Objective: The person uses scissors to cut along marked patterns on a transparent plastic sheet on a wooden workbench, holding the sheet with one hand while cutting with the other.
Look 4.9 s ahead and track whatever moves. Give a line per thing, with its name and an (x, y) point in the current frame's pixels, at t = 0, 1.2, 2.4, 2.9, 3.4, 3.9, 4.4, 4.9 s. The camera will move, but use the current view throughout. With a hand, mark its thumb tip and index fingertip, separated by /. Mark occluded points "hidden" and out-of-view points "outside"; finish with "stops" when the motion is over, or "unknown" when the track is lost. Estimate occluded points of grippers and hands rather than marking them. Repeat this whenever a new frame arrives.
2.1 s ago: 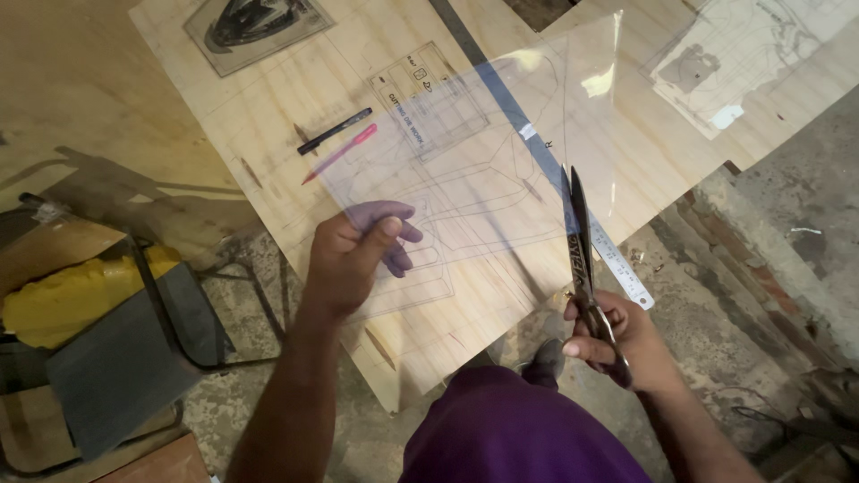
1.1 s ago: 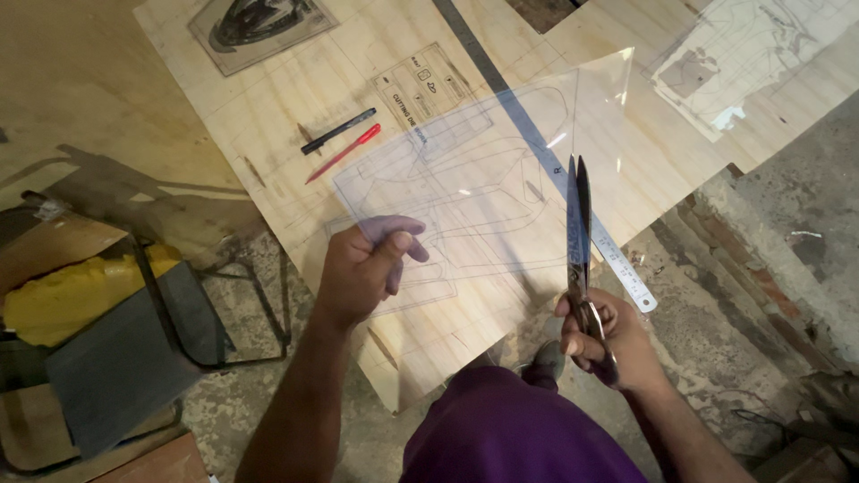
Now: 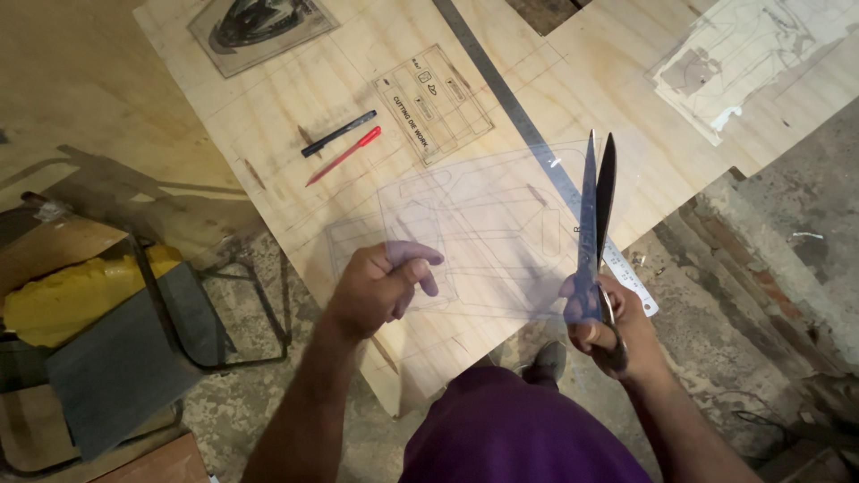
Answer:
large metal scissors: (593, 252) (623, 254) (598, 257) (636, 221) (692, 187) (706, 178) (770, 121) (774, 104)
small transparent pattern sheet: (499, 248) (348, 254) (397, 253) (794, 48) stops
long transparent pattern sheet: (745, 59) (745, 59) (745, 59) (745, 59) (779, 13) (781, 52) (823, 47) (804, 51)
left hand: (423, 265)/(436, 260) (318, 255)/(324, 242) (386, 272)/(360, 257) (454, 236)/(435, 217) (656, 184)/(635, 106) (582, 198)/(597, 187) (614, 173)/(638, 164) (636, 165)/(603, 159)
right hand: (588, 332)/(565, 299) (581, 294)/(607, 279) (570, 304)/(587, 285) (607, 265)/(616, 254) (670, 223)/(671, 217) (691, 207)/(683, 209) (728, 150)/(727, 156) (713, 136)/(730, 132)

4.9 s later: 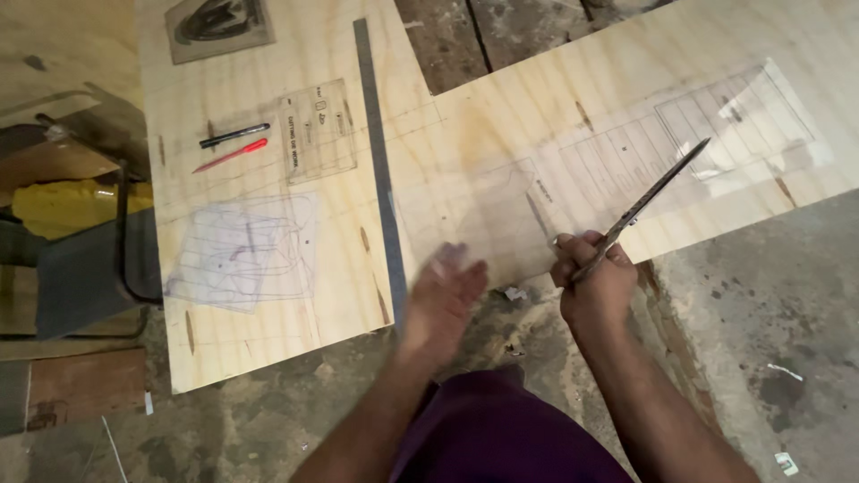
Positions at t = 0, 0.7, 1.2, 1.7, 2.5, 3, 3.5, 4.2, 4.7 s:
large metal scissors: (631, 217) (558, 306) (547, 298) (548, 295) (551, 296) (547, 286) (545, 272) (544, 250) (537, 235)
long transparent pattern sheet: (611, 181) (589, 178) (587, 180) (583, 177) (584, 176) (587, 178) (585, 175) (583, 183) (581, 187)
left hand: (443, 266)/(454, 243) (476, 224)/(464, 216) (484, 234)/(470, 235) (489, 234)/(474, 234) (491, 233)/(476, 235) (493, 236)/(478, 236) (494, 235)/(480, 237) (495, 239)/(491, 233) (492, 242)/(485, 229)
right hand: (565, 240)/(584, 239) (562, 361)/(557, 367) (537, 328)/(553, 355) (540, 328)/(549, 345) (541, 332)/(555, 347) (541, 316)/(548, 332) (542, 305)/(546, 317) (553, 270)/(544, 294) (548, 250)/(539, 280)

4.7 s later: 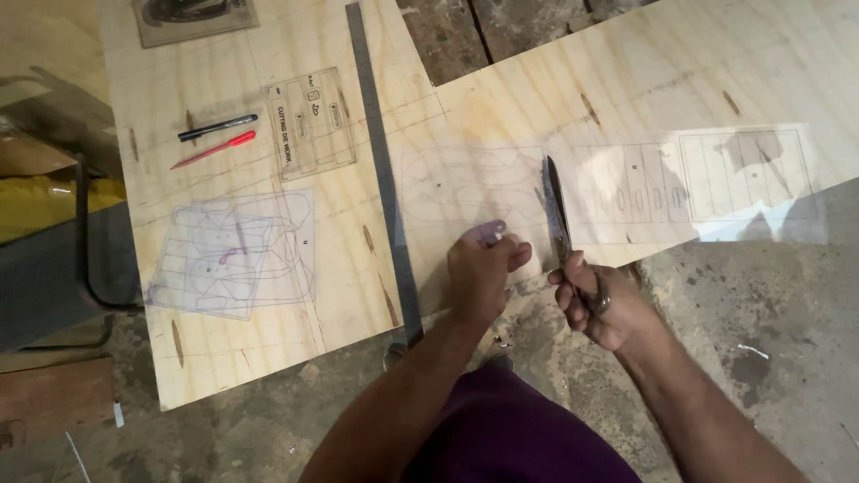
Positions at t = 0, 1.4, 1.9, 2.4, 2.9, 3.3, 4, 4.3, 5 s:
large metal scissors: (561, 235) (543, 209) (551, 210) (563, 195) (568, 257) (561, 277) (560, 270) stops
long transparent pattern sheet: (615, 190) (599, 197) (674, 184) stops
transparent pattern piece marked R with a date: hidden hidden (468, 216) (463, 234) (448, 187) (443, 115) (450, 121) stops
left hand: (513, 236)/(505, 223) (499, 240)/(491, 228) (453, 257)/(458, 245) (453, 283)/(433, 265) (416, 238)/(398, 207) (421, 201)/(401, 169) (425, 206)/(409, 176) stops
right hand: (571, 251)/(556, 281) (539, 224)/(545, 260) (600, 228)/(537, 247) (524, 255)/(534, 242) (558, 313)/(551, 302) (566, 346)/(549, 319) (559, 319)/(548, 311) (564, 329)/(549, 313) (561, 317)/(548, 310)

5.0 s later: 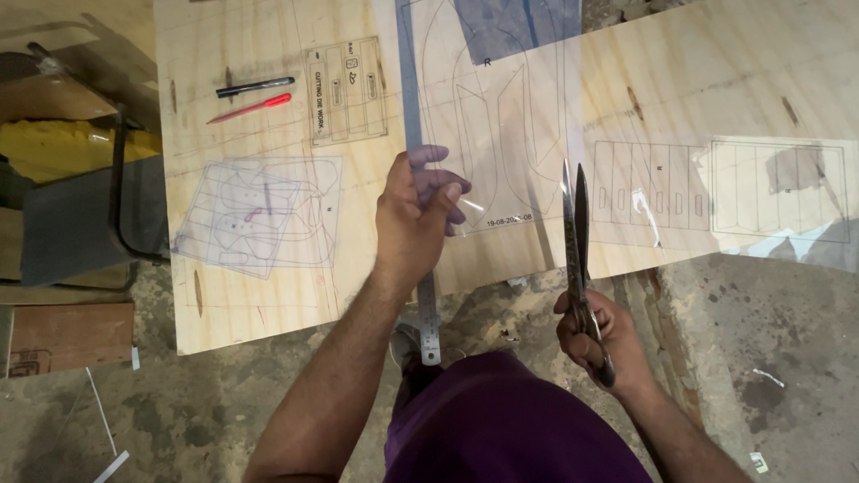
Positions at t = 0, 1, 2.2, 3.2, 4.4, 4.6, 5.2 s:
large metal scissors: (578, 271) (580, 270) (575, 274) (585, 259) (590, 255) (593, 251) (592, 246)
transparent pattern piece marked R with a date: (489, 102) (490, 105) (494, 111) (515, 148) (528, 186) (530, 195) (532, 212)
left hand: (452, 186)/(440, 154) (453, 188)/(441, 158) (455, 190)/(445, 160) (471, 217)/(465, 187) (480, 246)/(478, 217) (481, 256)/(479, 227) (485, 274)/(484, 245)
right hand: (572, 321)/(559, 313) (583, 343)/(559, 316) (562, 341)/(559, 323) (565, 319)/(563, 303) (564, 311)/(564, 303) (562, 314)/(567, 301) (568, 303)/(564, 294)

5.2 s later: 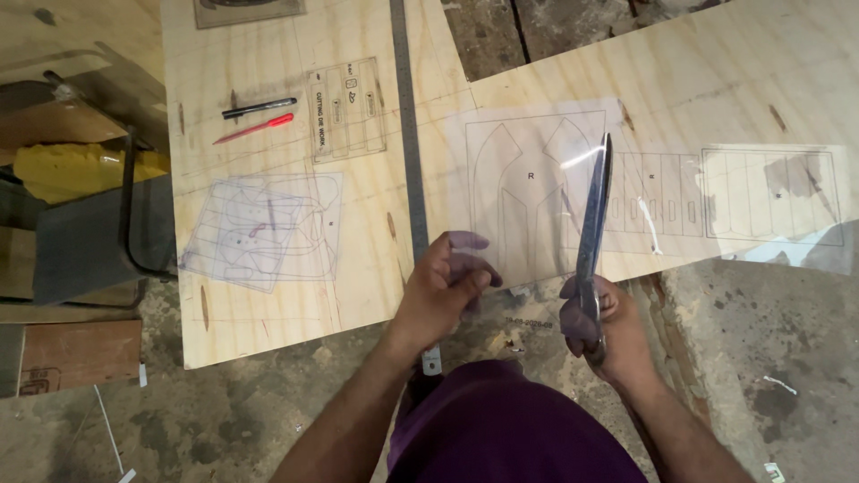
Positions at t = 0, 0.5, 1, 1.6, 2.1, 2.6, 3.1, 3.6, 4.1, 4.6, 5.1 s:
large metal scissors: (591, 247) (599, 242) (642, 222) (703, 221) (595, 247) (581, 269) (580, 269) (581, 271) (574, 262) (580, 257) (591, 252)
transparent pattern piece marked R with a date: (530, 215) (539, 239) (533, 269) (513, 214) (492, 150) (494, 132) (490, 136) (493, 139) (495, 141) (504, 161) (515, 185)
left hand: (487, 275)/(485, 248) (487, 291)/(487, 262) (465, 310)/(474, 280) (522, 298)/(519, 260) (517, 200)/(516, 177) (537, 194)/(535, 168) (540, 196)/(535, 169) (541, 199)/(537, 171) (541, 203)/(535, 176) (545, 220)/(543, 197) (549, 238)/(548, 210)
right hand: (569, 303)/(565, 295) (572, 298)/(569, 293) (621, 280)/(596, 276) (606, 231)/(636, 223) (559, 304)/(561, 290) (564, 334)/(552, 304) (560, 334)/(551, 307) (559, 318)/(553, 314) (544, 328)/(548, 312) (551, 321)/(549, 305) (561, 307)/(558, 297)

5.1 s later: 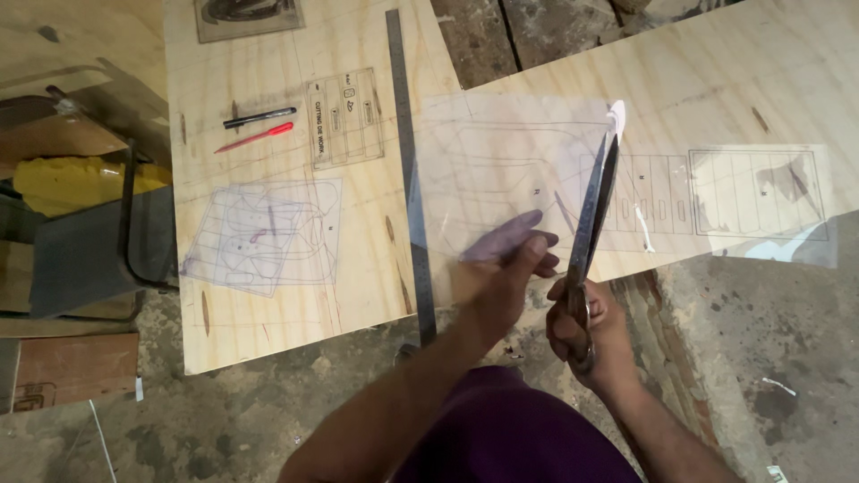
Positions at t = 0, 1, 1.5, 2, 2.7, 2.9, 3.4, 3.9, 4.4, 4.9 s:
large metal scissors: (584, 252) (588, 246) (644, 213) (618, 231) (578, 294) (576, 290) (577, 286) (577, 287) (581, 282) (581, 272)
transparent pattern piece marked R with a date: (507, 188) (502, 216) (512, 247) (495, 249) (481, 119) (492, 120) (505, 130) (505, 132) (515, 138) (522, 151)
left hand: (541, 239)/(540, 212) (530, 267)/(531, 242) (488, 306)/(497, 296) (469, 274)/(457, 239) (457, 199)/(433, 149) (462, 201)/(443, 150) (467, 207)/(452, 159) (469, 206)/(452, 159) (475, 214)/(464, 166) (482, 225)/(474, 179)
right hand: (556, 307)/(553, 297) (556, 305)/(555, 294) (576, 272)/(589, 264) (570, 280)/(580, 277) (582, 368)/(559, 329) (582, 365)/(557, 325) (576, 354)/(557, 325) (563, 340)/(558, 332) (562, 344)/(560, 328) (568, 330)/(561, 319)

